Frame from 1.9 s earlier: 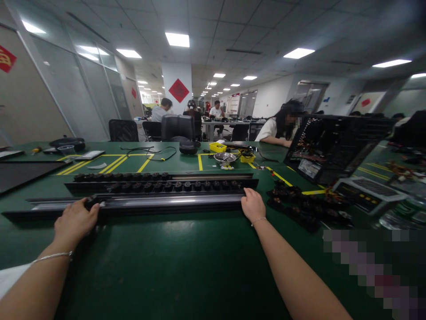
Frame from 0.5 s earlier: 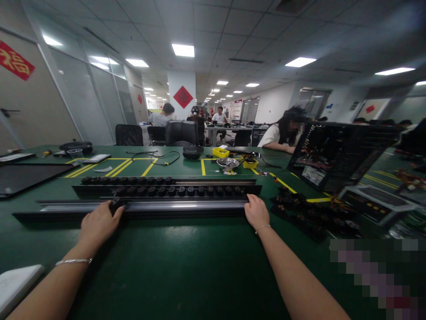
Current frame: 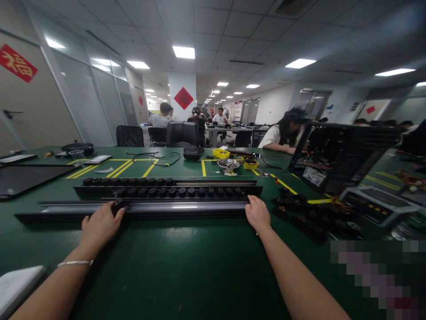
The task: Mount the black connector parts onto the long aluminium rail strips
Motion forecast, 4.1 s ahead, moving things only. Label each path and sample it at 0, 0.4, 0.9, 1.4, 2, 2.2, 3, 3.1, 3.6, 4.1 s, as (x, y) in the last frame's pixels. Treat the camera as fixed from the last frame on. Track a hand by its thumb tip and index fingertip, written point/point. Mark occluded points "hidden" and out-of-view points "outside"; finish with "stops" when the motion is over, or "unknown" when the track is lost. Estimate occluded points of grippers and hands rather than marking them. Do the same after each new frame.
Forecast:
small black round connector: (118, 206) (120, 206) (124, 206) (126, 207) (134, 207) (134, 206) (141, 206) (142, 206) (151, 205) (155, 205)
left hand: (123, 207)/(113, 203) (124, 207)/(115, 203) (128, 208)/(118, 203) (130, 208)/(122, 203) (135, 209)/(129, 203) (137, 210)/(129, 203) (143, 212)/(137, 202) (143, 212)/(137, 202) (149, 213)/(146, 202) (151, 213)/(150, 202)

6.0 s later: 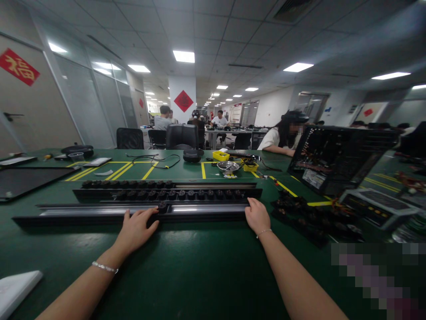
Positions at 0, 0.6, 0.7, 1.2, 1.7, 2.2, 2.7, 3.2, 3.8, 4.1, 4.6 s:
small black round connector: (163, 207) (166, 207) (167, 207) (170, 207) (171, 207) (172, 207) (173, 207) (177, 207) (177, 206) (179, 207) (186, 207)
left hand: (157, 221)/(158, 212) (160, 222)/(161, 212) (160, 222)/(162, 212) (165, 222)/(165, 212) (166, 222)/(166, 213) (166, 224)/(167, 212) (167, 224)/(168, 212) (172, 225)/(173, 212) (172, 226)/(174, 212) (173, 227)/(175, 212) (180, 227)/(183, 211)

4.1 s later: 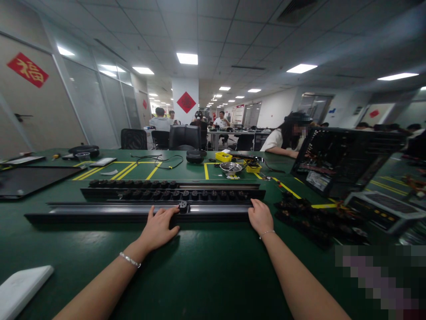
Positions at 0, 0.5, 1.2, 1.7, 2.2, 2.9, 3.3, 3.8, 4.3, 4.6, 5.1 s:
small black round connector: (183, 207) (190, 207) (194, 207) (198, 206) (200, 207) (201, 206) (200, 206) (200, 206) (204, 206) stops
left hand: (177, 226)/(179, 212) (184, 226)/(186, 211) (190, 227)/(192, 211) (195, 224)/(195, 211) stops
right hand: (253, 207)/(250, 199) (253, 207)/(250, 199) (253, 207)/(251, 199) (253, 207)/(251, 200) (253, 208)/(250, 199) (249, 206)/(246, 198) (214, 221)/(206, 211) (212, 221)/(203, 212) (215, 220)/(206, 212) stops

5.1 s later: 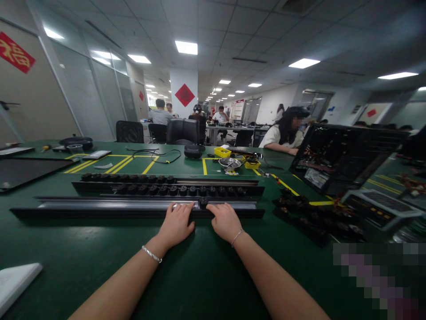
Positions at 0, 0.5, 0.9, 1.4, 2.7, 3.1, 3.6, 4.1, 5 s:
small black round connector: (203, 203) (203, 203) (206, 202) (212, 203) (221, 202) (223, 203) (224, 203) (228, 202) (229, 203)
right hand: (215, 218)/(206, 208) (216, 219)/(206, 208) (220, 218)/(210, 208) (225, 217)/(215, 209) (234, 215)/(224, 208) (235, 214)/(226, 209) (237, 213)/(228, 209) (240, 212)/(231, 209) (241, 211)/(232, 208)

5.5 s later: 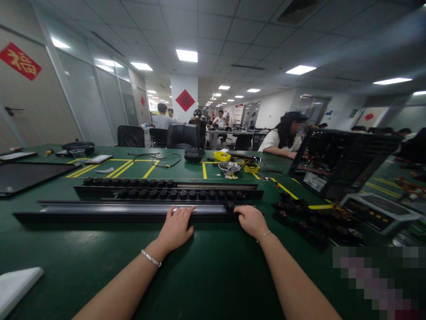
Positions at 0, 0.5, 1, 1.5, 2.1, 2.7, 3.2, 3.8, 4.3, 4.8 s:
small black round connector: (230, 206) (230, 206) (232, 206) (233, 206) (234, 206) (237, 207) (239, 204) (244, 204) (246, 204) (250, 204)
right hand: (241, 214)/(233, 212) (242, 214)/(233, 212) (242, 213)/(235, 213) (243, 213)/(236, 212) (245, 212)/(238, 212) (248, 212)/(241, 213) (236, 205)/(244, 196) (240, 207)/(247, 199) (242, 207)/(250, 199) (245, 207)/(253, 199)

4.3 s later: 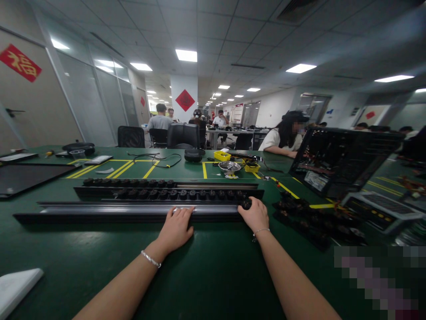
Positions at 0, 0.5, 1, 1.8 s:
small black round connector: (246, 204) (250, 204) (253, 205) (258, 205)
right hand: (242, 207)/(250, 198) (245, 207)/(253, 199) (249, 206)/(255, 199) (254, 206)/(258, 201)

